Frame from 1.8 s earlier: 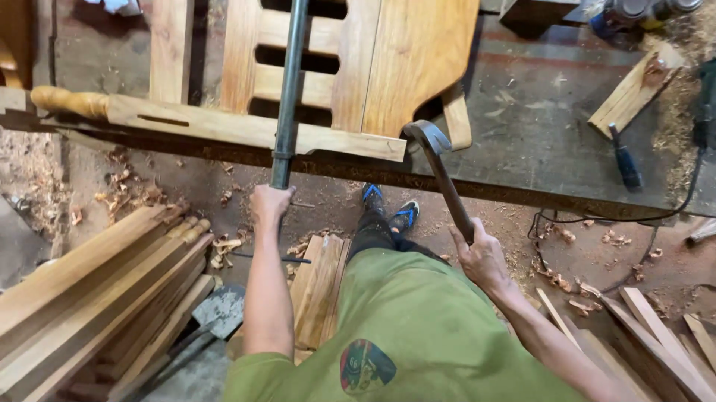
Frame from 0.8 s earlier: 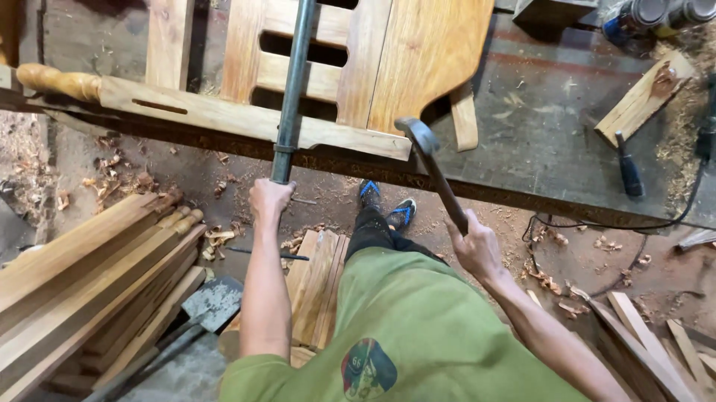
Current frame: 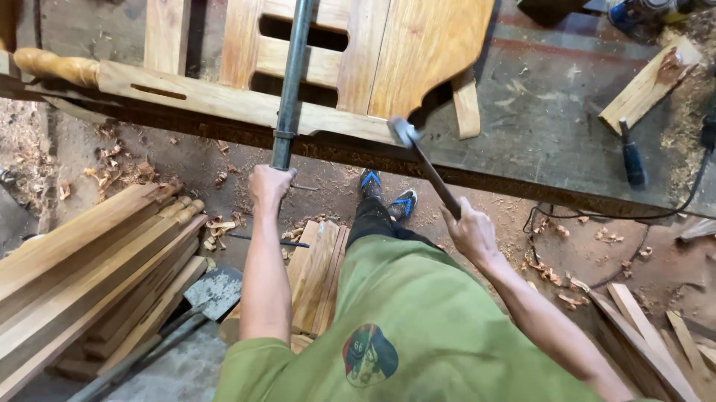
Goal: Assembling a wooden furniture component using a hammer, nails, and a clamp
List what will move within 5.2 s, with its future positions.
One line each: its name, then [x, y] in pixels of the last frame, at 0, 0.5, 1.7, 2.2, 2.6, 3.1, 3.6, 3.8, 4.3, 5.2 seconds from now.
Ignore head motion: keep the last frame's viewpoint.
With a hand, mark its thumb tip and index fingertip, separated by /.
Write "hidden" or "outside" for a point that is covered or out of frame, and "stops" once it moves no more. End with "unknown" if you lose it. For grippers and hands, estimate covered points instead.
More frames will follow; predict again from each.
claw hammer: [425, 163] [423, 162] [429, 163] [527, 158] [545, 151] [542, 139] stops
left hand: [290, 172]/[279, 176] [291, 173]/[280, 177] [292, 172]/[282, 177] [366, 134]/[335, 111] [399, 120]/[341, 104] [446, 94]/[403, 76] [416, 24]/[358, 33] [419, 18]/[361, 21] [419, 20]/[360, 24] [426, 34]/[363, 21]
right hand: [438, 209]/[455, 212] [440, 215]/[456, 216] [448, 212]/[466, 207] [530, 208]/[562, 207] [568, 188]/[587, 176] outside outside outside outside outside

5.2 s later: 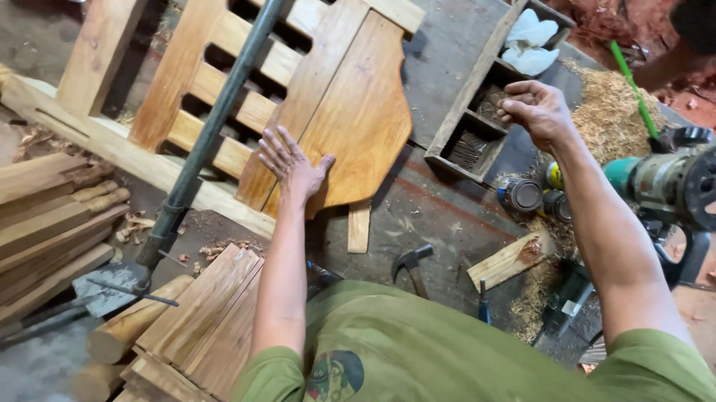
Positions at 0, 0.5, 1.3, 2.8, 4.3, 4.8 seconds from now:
left hand: [334, 158]/[278, 129] [335, 159]/[279, 128] [50, 46]/[57, 52] outside [174, 128]/[140, 115] [202, 144]/[170, 117]
right hand: [504, 106]/[508, 89] [511, 96]/[508, 92] [437, 188]/[458, 179] outside [346, 249]/[366, 241] [354, 272]/[373, 271]

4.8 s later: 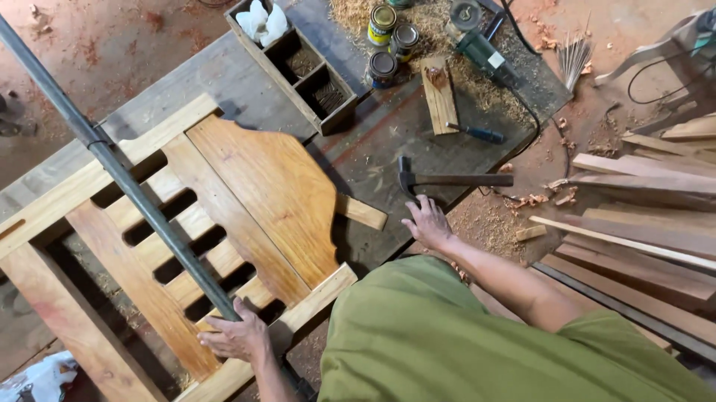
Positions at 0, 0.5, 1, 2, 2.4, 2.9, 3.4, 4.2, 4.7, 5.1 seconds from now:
white plastic bag of nails: [39, 382] [39, 382] [39, 382] [39, 382] [39, 382] [38, 397] [50, 390] outside stops
left hand: [234, 299]/[202, 321] [252, 304]/[216, 321] [242, 311]/[209, 330] [203, 338]/[187, 343] outside [94, 395]/[128, 395] [67, 394]/outside [79, 380]/outside [259, 266]/[228, 287] [283, 255]/[252, 279]
right hand: [403, 222]/[408, 205] [359, 238]/[355, 213] [300, 231]/[292, 217] [143, 329]/[120, 320] [113, 340]/[87, 328] outside [48, 350]/[47, 341] [244, 271]/[226, 255] [318, 208]/[310, 188] [358, 127]/[358, 120]

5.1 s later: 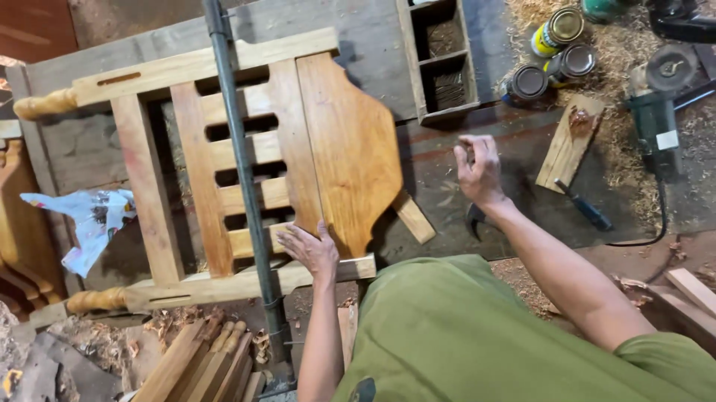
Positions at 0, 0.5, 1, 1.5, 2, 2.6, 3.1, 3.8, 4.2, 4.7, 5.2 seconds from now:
wooden three-compartment nail box: [439, 45] [439, 45] [446, 80] [458, 99] [459, 108] stops
small metal nails: hidden hidden hidden hidden hidden [463, 103] [476, 102] [493, 102] [679, 91] outside outside
right hand: [457, 147]/[461, 140] [465, 89]/[484, 68] [475, 144]/[474, 136] [490, 129]/[491, 122] [446, 124]/[446, 112] [463, 103]/[460, 99] [480, 95]/[473, 89] [497, 98]/[498, 85] [684, 84]/[696, 81] outside outside

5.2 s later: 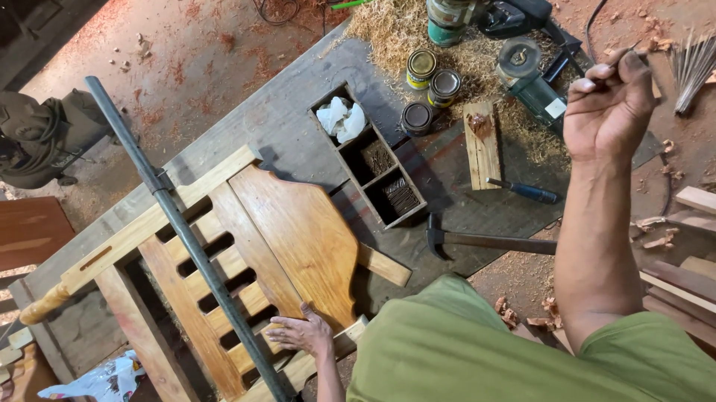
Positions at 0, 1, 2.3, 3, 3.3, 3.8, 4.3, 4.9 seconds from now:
claw hammer: [472, 240] [472, 240] hidden [446, 227] [449, 231] [458, 230] [454, 225] [488, 221]
small metal nails: [621, 60] [413, 161] [354, 348] [341, 309] [276, 294] [281, 283] [164, 391] outside
left hand: [301, 303]/[270, 322] [312, 301]/[280, 316] [338, 353]/[341, 349] [342, 303]/[342, 301] [277, 296]/[275, 287] [277, 282]/[275, 281] [153, 396]/outside outside
right hand: [625, 57]/[621, 58] [415, 158]/[417, 159] [353, 340]/[360, 341] [442, 254]/[444, 232] [436, 249]/[442, 234] [441, 236]/[453, 234] [438, 236]/[450, 233] [481, 236]/[489, 227]

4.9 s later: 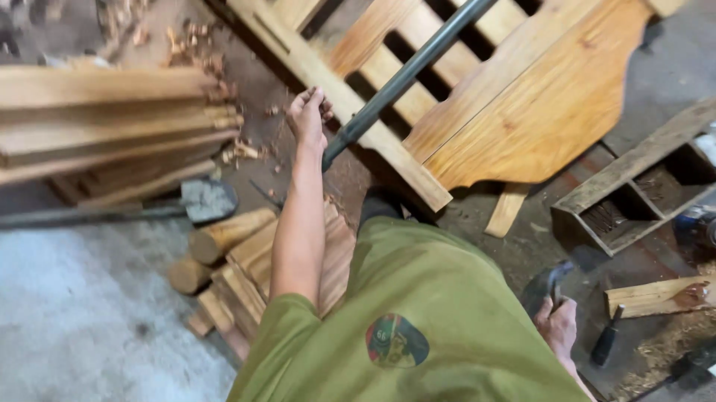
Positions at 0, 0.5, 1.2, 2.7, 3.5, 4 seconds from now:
claw hammer: [548, 296] [496, 144] [467, 85] [371, 82] [324, 54] [325, 57]
small metal nails: [317, 93] [308, 92] [318, 69] [325, 67] stops
left hand: [320, 90]/[318, 90] [310, 92]/[311, 89] [319, 70]/[319, 66] [326, 69]/[324, 62] stops
right hand: [548, 299]/[557, 304] [491, 227]/[492, 239] [474, 171]/[478, 169] [423, 152]/[442, 155] [392, 126]/[405, 124] [390, 128]/[408, 130]

